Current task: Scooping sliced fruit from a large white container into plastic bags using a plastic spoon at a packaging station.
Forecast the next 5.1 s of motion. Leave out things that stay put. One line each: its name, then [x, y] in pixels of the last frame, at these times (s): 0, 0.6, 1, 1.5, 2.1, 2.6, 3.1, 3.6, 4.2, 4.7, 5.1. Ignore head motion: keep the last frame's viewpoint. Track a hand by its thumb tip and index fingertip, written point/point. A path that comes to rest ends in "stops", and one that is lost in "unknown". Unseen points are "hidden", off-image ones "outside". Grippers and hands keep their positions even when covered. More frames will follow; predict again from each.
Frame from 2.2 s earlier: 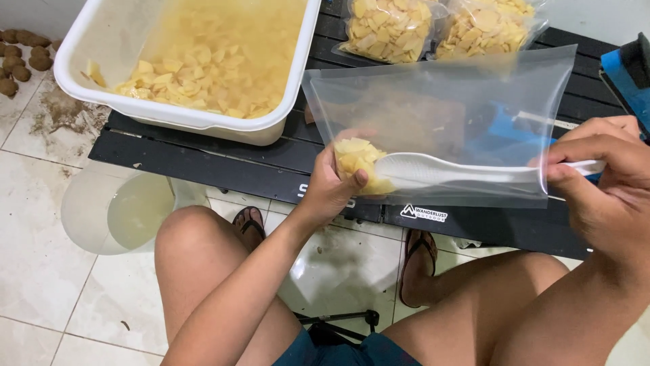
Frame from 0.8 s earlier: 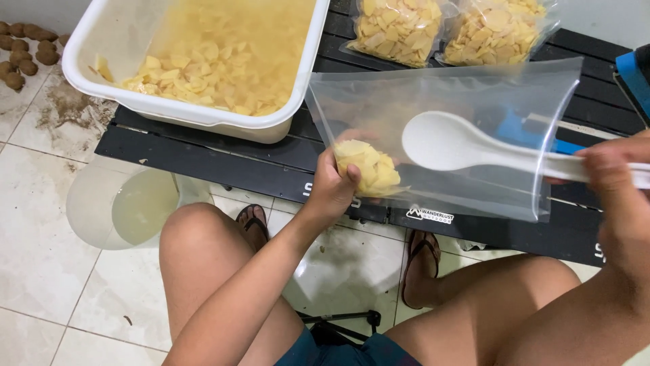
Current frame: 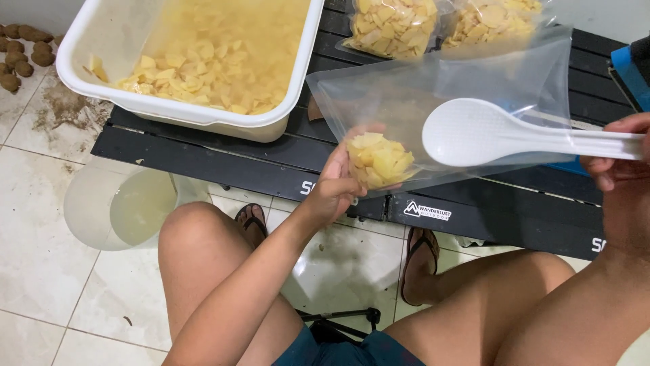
clear plastic bag with a few fruit slices: [442, 112] [459, 107] [463, 107] [463, 107] [455, 107] [433, 116] [358, 130] [109, 58] outside outside outside
white plastic spoon: [533, 138] [545, 118] [544, 116] [542, 116] [536, 117] [560, 105] [574, 43] [341, 44] outside outside [233, 8]
left hand: [356, 197]/[380, 127] [368, 207]/[393, 124] [369, 211]/[396, 124] [379, 212]/[398, 125] [358, 199]/[394, 123] [368, 172]/[368, 121] [277, 192]/[293, 134] [51, 152]/[88, 91] outside/[15, 89] outside outside/[3, 95]
right hand: outside/[609, 130] outside/[619, 109] outside/[621, 111] outside/[615, 110] outside/[609, 110] [649, 153]/[626, 139] [599, 145]/[581, 159] [380, 85]/[366, 78] outside outside [260, 4]/[252, 6]

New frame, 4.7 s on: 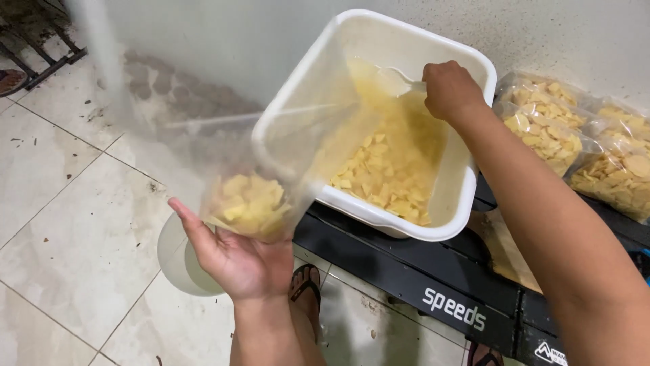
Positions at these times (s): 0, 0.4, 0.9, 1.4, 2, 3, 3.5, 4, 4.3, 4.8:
clear plastic bag with a few fruit slices: [229, 117] [243, 116] [237, 118] [230, 116] [224, 115] [229, 117] [234, 116] [245, 115] stops
white plastic spoon: [411, 85] [391, 98] [368, 130] [357, 153] [359, 150] [418, 142] [430, 145] [424, 136] [410, 146] [403, 172]
left hand: [178, 212]/[232, 171] [188, 203]/[241, 170] [181, 208]/[233, 174] [185, 209]/[237, 175] [182, 211]/[236, 179] [194, 208]/[243, 177] [196, 209]/[246, 177] [200, 210]/[255, 178] stops
right hand: [441, 95]/[433, 89] [419, 102]/[409, 100] [400, 128]/[390, 134] [385, 147]/[378, 154] [386, 144]/[381, 153] [453, 133]/[443, 137] [471, 135]/[458, 137] [458, 124]/[450, 127] [444, 136]/[428, 138] [434, 160]/[422, 165]

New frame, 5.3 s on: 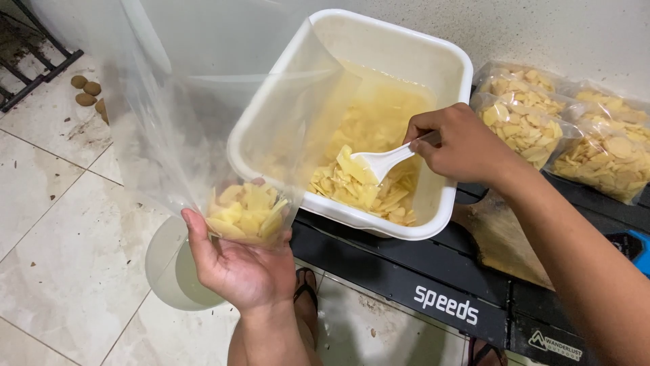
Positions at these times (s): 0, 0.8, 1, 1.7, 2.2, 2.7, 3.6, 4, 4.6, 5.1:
clear plastic bag with a few fruit slices: [218, 122] [221, 122] [219, 122] [218, 124] [224, 124] stops
white plastic spoon: [391, 159] [378, 185] [376, 188] [374, 197] [385, 189] [399, 172] [401, 169] [397, 180] [394, 189] [406, 183]
left hand: [182, 220]/[233, 185] [183, 220]/[236, 178] [180, 223]/[234, 180] [173, 232]/[231, 177] [177, 228]/[236, 175] [181, 227]/[239, 179] [184, 227]/[241, 180] stops
right hand: [424, 144]/[416, 150] [412, 176]/[405, 181] [415, 181]/[408, 191] [412, 201]/[404, 204] [424, 188]/[407, 192] [440, 172]/[428, 168] [439, 167]/[431, 164] [433, 179]/[422, 175] [436, 188]/[420, 183] [444, 182]/[433, 174]

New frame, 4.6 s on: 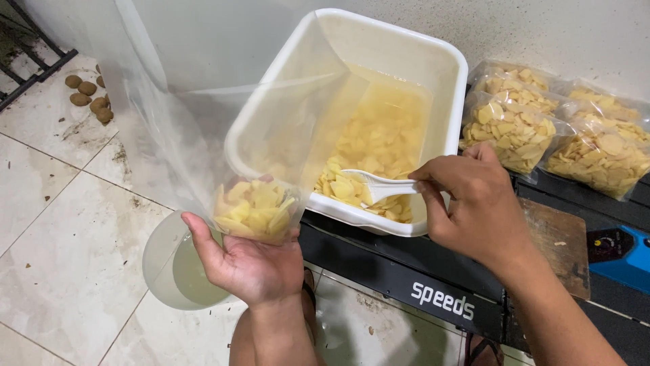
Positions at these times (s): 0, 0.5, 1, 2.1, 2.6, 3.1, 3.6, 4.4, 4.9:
clear plastic bag with a few fruit slices: [229, 124] [226, 124] [240, 121] [360, 172] [278, 141] [285, 133] [295, 137] [343, 144] [450, 202]
white plastic spoon: [391, 187] [403, 181] [410, 175] [608, 201] [414, 186] [404, 200] [400, 211] [425, 165] [638, 199]
left hand: [184, 224]/[242, 176] [185, 223]/[239, 178] [198, 216]/[248, 177] [287, 231]/[327, 201] [221, 225]/[267, 187] [232, 210]/[265, 165] [245, 210]/[281, 172] [263, 195]/[309, 172] [366, 234]/[385, 203]
right hand: [433, 186]/[418, 181] [441, 180]/[430, 172] [454, 173]/[442, 169] outside [450, 181]/[443, 178] [433, 197]/[423, 201] [427, 210]/[415, 212] [464, 174]/[450, 170] outside

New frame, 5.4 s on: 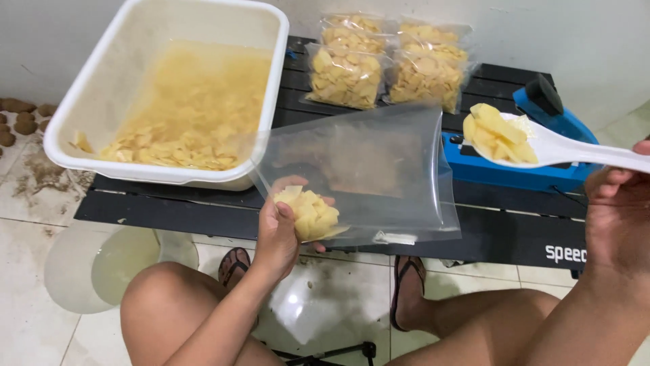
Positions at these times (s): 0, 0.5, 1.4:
clear plastic bag with a few fruit slices: [361, 178] [374, 168] [383, 172]
white plastic spoon: [564, 149] [489, 177] [390, 185]
left hand: [278, 205]/[302, 181] [304, 203]/[323, 177] [312, 192]/[328, 175]
right hand: outside/[641, 146] [572, 160]/[550, 159] [427, 169]/[424, 171]

